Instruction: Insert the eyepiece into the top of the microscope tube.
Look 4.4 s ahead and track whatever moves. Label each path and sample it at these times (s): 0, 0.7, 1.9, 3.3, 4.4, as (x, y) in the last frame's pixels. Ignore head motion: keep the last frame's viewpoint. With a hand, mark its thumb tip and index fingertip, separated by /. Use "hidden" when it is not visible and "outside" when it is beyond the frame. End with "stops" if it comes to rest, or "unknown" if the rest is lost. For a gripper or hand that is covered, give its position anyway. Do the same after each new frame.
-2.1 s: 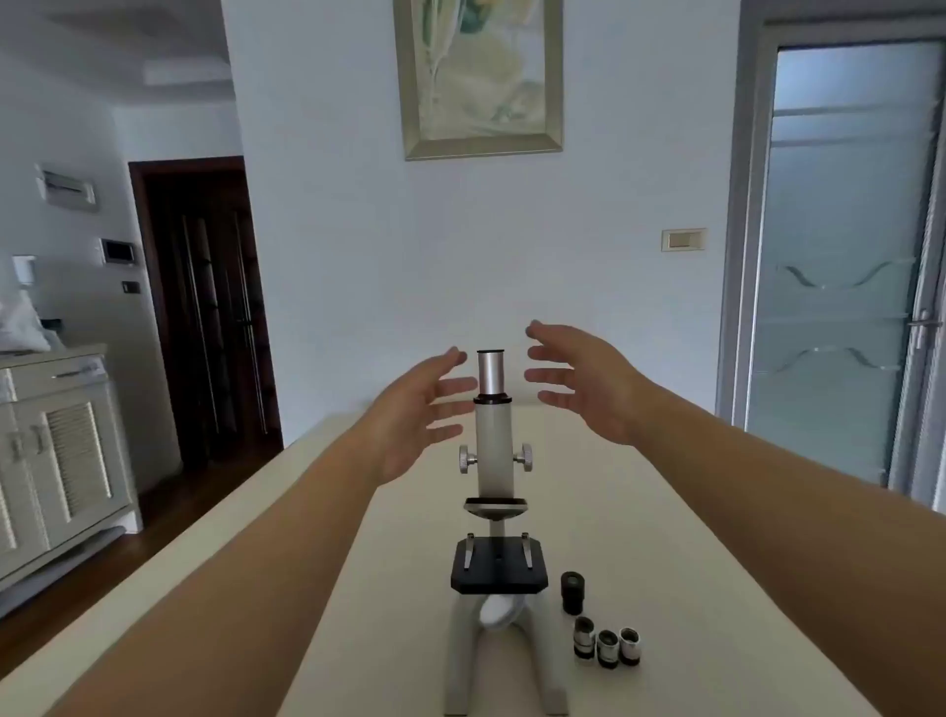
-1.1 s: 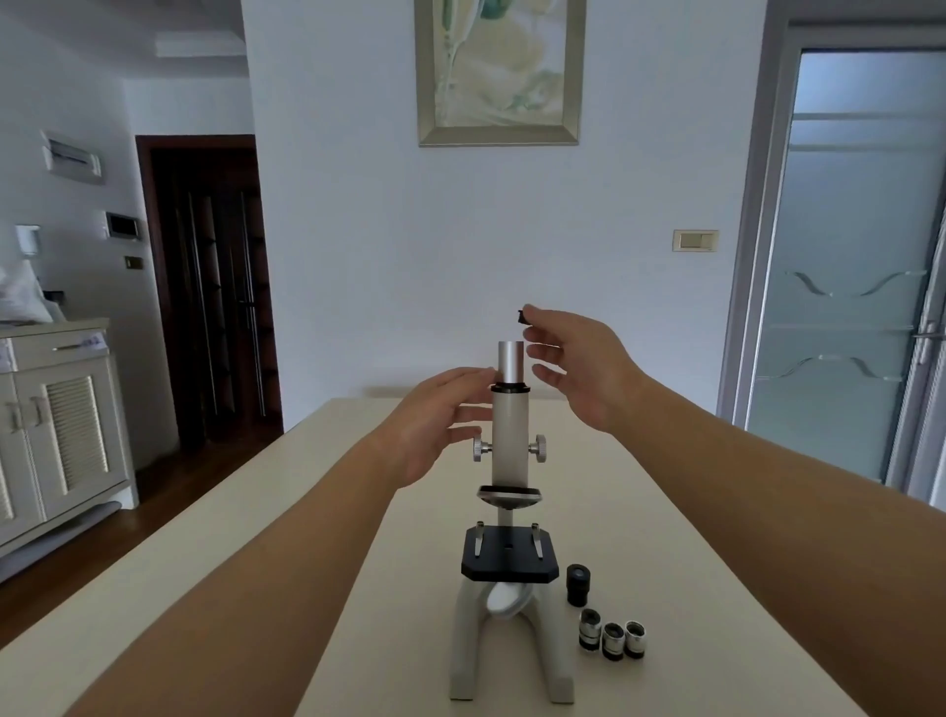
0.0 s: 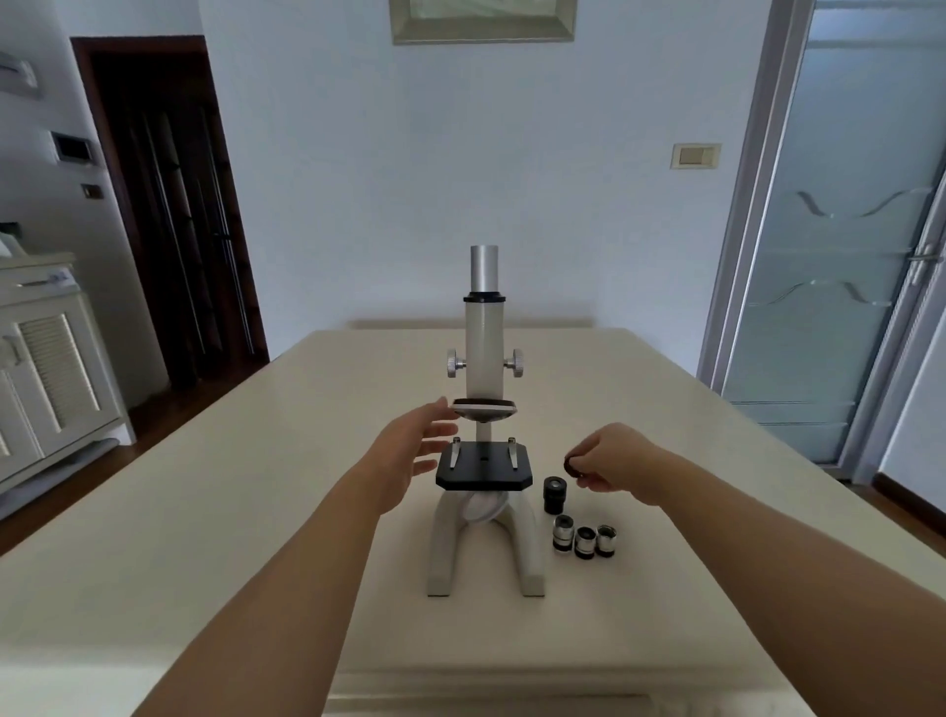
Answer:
black round dust cap: (571, 466) (577, 500) stops
black cylindrical eyepiece: (554, 495) (554, 495) (495, 207) (482, 232) (488, 229)
left hand: (446, 403)/(460, 420) (446, 412)/(462, 428) (489, 266)/(499, 275) (499, 268)/(505, 286) (474, 222)/(495, 214)
right hand: (578, 465)/(569, 466) (585, 478)/(563, 464) (497, 201)/(509, 177) (491, 250)/(478, 240) (486, 199)/(479, 230)

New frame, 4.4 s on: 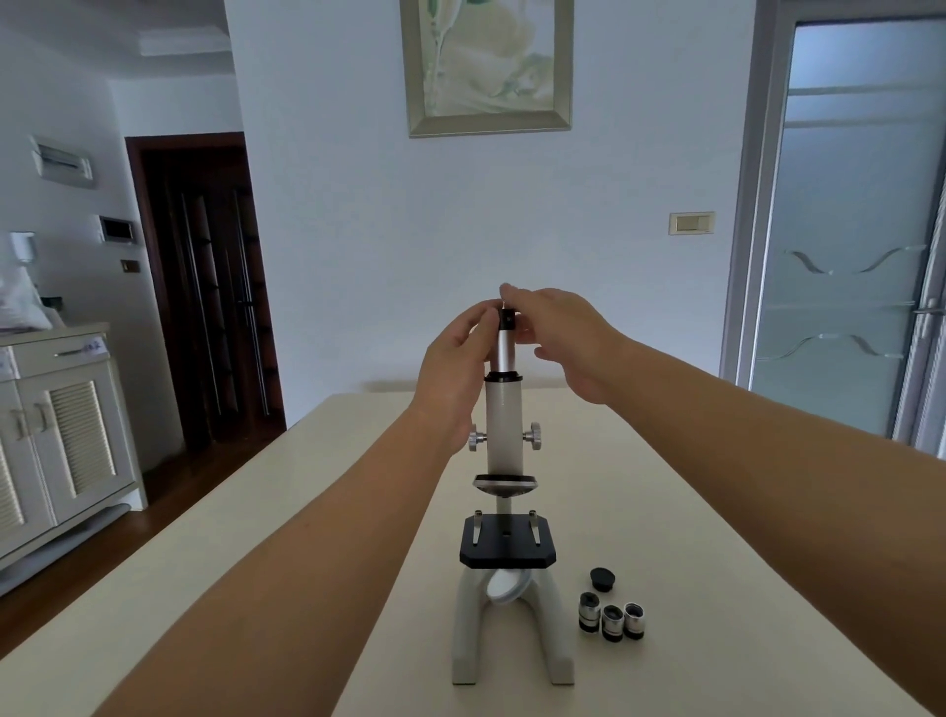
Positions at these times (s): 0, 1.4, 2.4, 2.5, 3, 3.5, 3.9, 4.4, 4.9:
left hand: (492, 310)/(510, 302) (489, 320)/(491, 295) (499, 332)/(500, 299) (497, 327)/(501, 301) (506, 327)/(501, 308) (497, 324)/(499, 304) (500, 327)/(497, 305) (496, 330)/(498, 302) (499, 324)/(483, 287)
right hand: (502, 290)/(496, 315) (505, 310)/(484, 321) (506, 308)/(483, 318) (507, 310)/(482, 320) (499, 303)/(497, 315) (513, 309)/(485, 316) (492, 302)/(494, 315) (513, 310)/(489, 320) (504, 307)/(486, 317)

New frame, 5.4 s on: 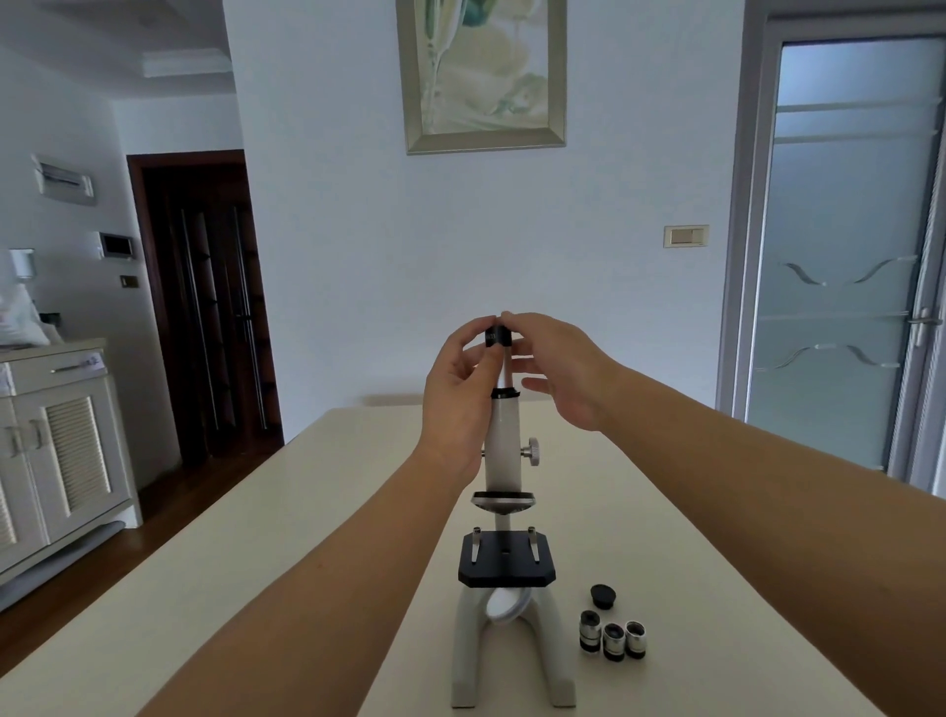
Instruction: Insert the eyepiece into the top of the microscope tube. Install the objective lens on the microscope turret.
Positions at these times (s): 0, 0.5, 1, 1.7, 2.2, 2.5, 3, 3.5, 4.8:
silver and black objective lens: (590, 631) (590, 631) (590, 631) (590, 631) (590, 631) (592, 643) (581, 593) (548, 517) (502, 526)
left hand: (494, 345)/(498, 319) (494, 342)/(503, 313) (495, 348)/(505, 315) (427, 413)/(434, 390) (427, 496)/(421, 472) (422, 511)/(428, 486) (461, 525)/(478, 520) (496, 541)/(510, 534) (498, 537)/(503, 517)
right hand: (504, 318)/(486, 333) (512, 327)/(487, 339) (510, 333)/(484, 339) (560, 414)/(530, 418) (575, 560)/(551, 559) (571, 631)/(563, 603) (572, 603)/(582, 582) (528, 517)/(537, 514) (493, 524)/(501, 511)

